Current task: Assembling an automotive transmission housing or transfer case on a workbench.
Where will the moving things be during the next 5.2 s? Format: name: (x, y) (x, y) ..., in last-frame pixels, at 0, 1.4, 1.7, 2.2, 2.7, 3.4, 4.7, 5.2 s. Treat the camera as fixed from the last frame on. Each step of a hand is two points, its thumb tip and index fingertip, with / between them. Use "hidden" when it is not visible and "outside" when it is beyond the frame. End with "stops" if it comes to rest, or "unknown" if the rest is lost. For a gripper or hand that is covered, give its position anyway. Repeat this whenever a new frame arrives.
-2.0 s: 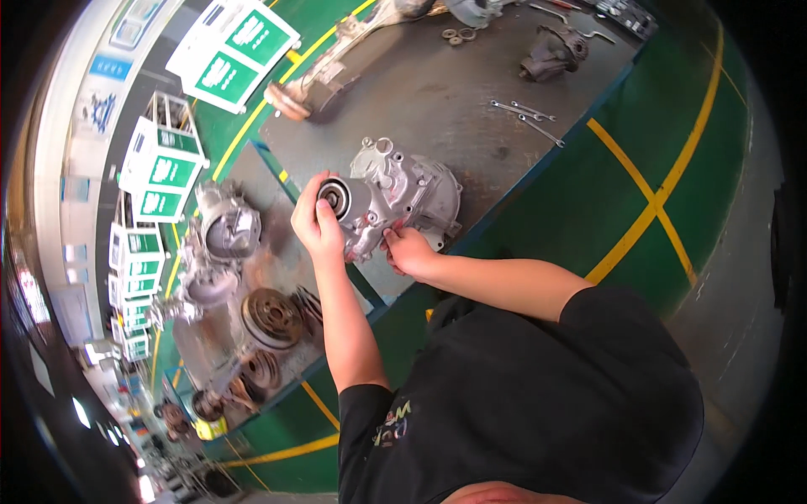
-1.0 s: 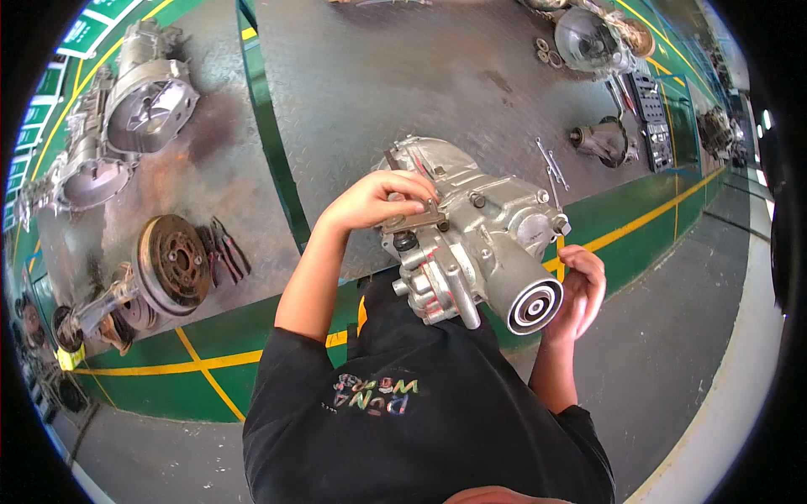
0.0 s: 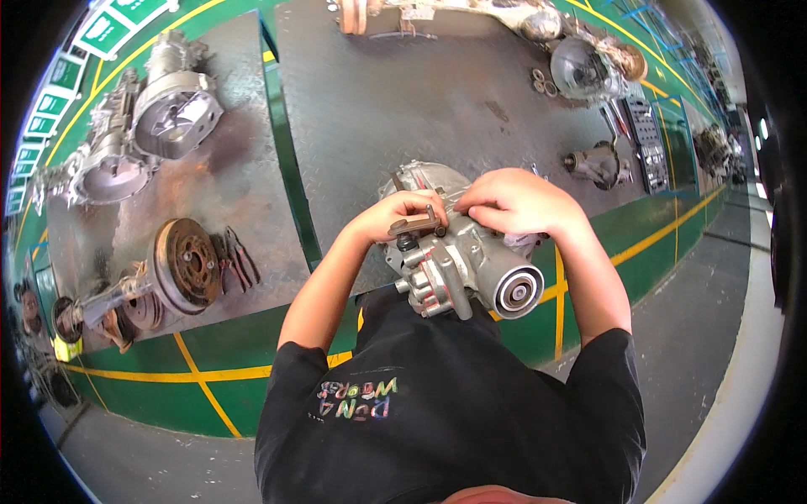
left hand: (437, 226)/(444, 226) (447, 251)/(437, 203) (448, 237)/(440, 194) (458, 226)/(448, 194) (458, 225)/(448, 193) (453, 224)/(449, 193) (458, 225)/(449, 199) (455, 225)/(436, 197)
right hand: (476, 214)/(465, 206) (463, 195)/(449, 184) (470, 189)/(466, 180) (472, 184)/(465, 177) (471, 188)/(461, 175) (463, 195)/(455, 187) stops

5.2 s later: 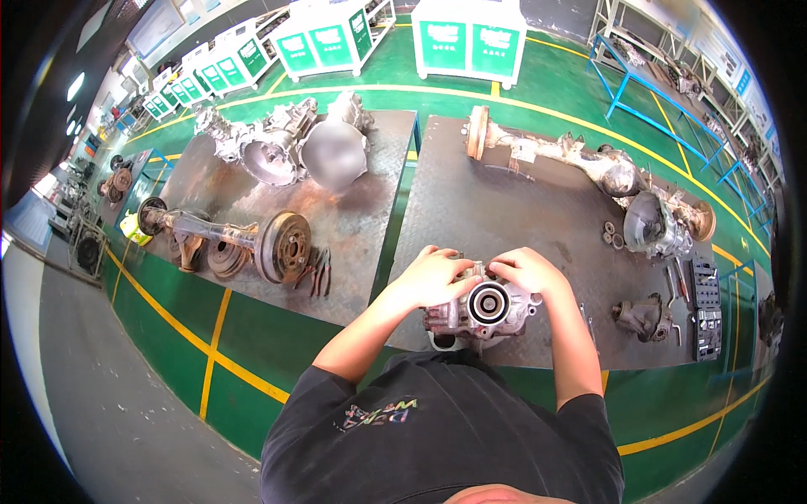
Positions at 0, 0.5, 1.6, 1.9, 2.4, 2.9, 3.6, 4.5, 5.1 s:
left hand: (476, 280)/(473, 265) (475, 281)/(478, 272) (474, 292)/(474, 268) (474, 300)/(480, 275) (475, 303)/(481, 270) (456, 319)/(447, 286) (461, 319)/(459, 289) (456, 322)/(461, 301) (455, 324)/(461, 302)
right hand: (493, 269)/(490, 269) (492, 270)/(491, 271) (498, 272)/(494, 275) (499, 275)/(497, 275) (499, 279)/(496, 275) (473, 287)/(473, 284) (486, 291)/(484, 288) stops

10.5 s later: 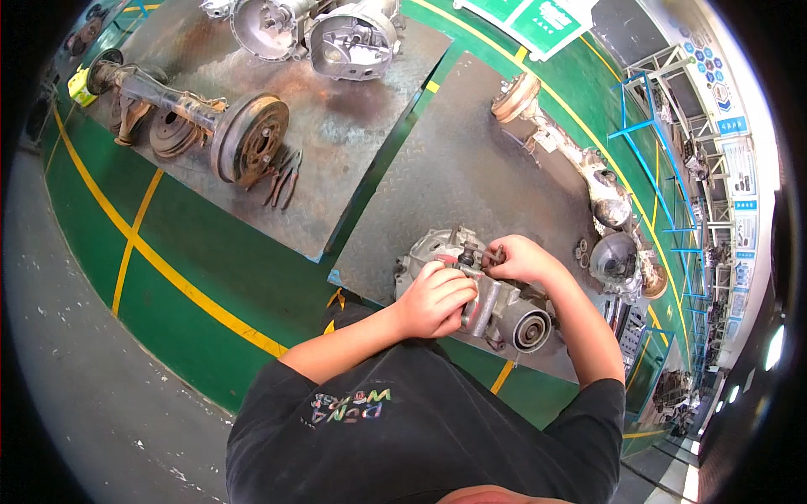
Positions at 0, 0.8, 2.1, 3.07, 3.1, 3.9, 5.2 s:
right hand: (491, 273)/(489, 266) (490, 274)/(485, 266) (488, 273)/(484, 265) (491, 274)/(485, 268) (492, 274)/(487, 269) (511, 278)/(505, 273) (510, 275)/(508, 271)

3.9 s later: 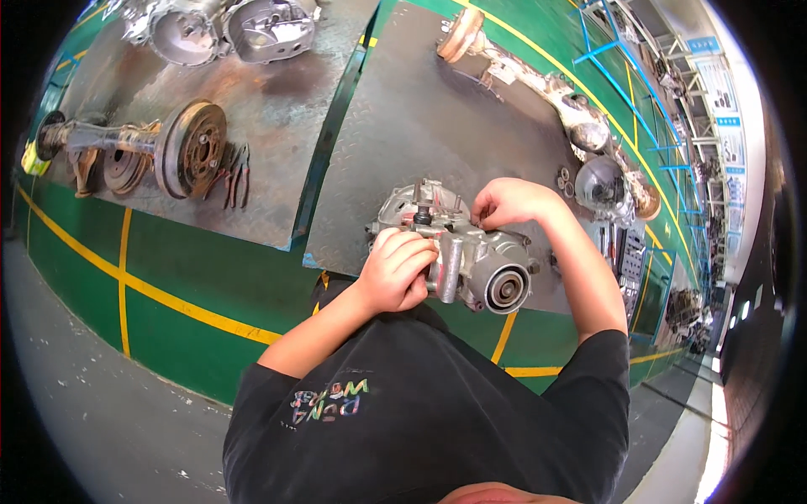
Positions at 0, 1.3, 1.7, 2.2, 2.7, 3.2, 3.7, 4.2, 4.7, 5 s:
long silver combination wrench: hidden hidden hidden (524, 261) (524, 261) (520, 257) (522, 259) (562, 272) (573, 296) (520, 320)
left hand: (418, 273)/(432, 253) (415, 276)/(426, 254) (416, 277)/(425, 256) (410, 278)/(396, 236) (367, 264)/(347, 193) (363, 267)/(328, 192) (350, 264)/(333, 194) (345, 264)/(332, 201) (372, 256)/(357, 204) (457, 283)/(441, 226)
right hand: (483, 227)/(477, 222) (482, 223)/(479, 219) (496, 224)/(498, 222) (516, 287)/(524, 282) (502, 292)/(503, 289) (509, 272)/(510, 267) (508, 265)/(505, 267) (531, 283)/(527, 278) (539, 304)/(536, 295) (504, 319)/(502, 316)

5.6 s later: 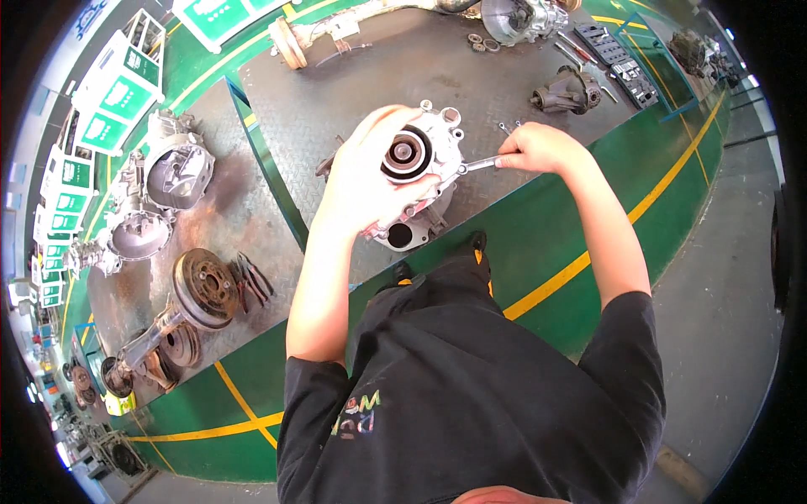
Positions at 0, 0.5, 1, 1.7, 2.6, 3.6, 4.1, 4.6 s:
long silver combination wrench: (488, 163) (477, 194) (457, 220) (490, 185) (486, 165) (493, 178) (451, 226) (445, 224)
left hand: (432, 175)/(421, 116) (444, 162)/(420, 123) (446, 160)/(421, 118) (445, 158)/(426, 119) (439, 163)/(421, 121) (441, 157)/(419, 117) (443, 158)/(420, 119) unknown
right hand: (501, 165)/(506, 160) (476, 206)/(489, 212) (464, 206)/(450, 219) (500, 184)/(512, 193) (484, 169)/(508, 166) (481, 172)/(510, 186) (460, 232)/(466, 231) (448, 221)/(460, 231)

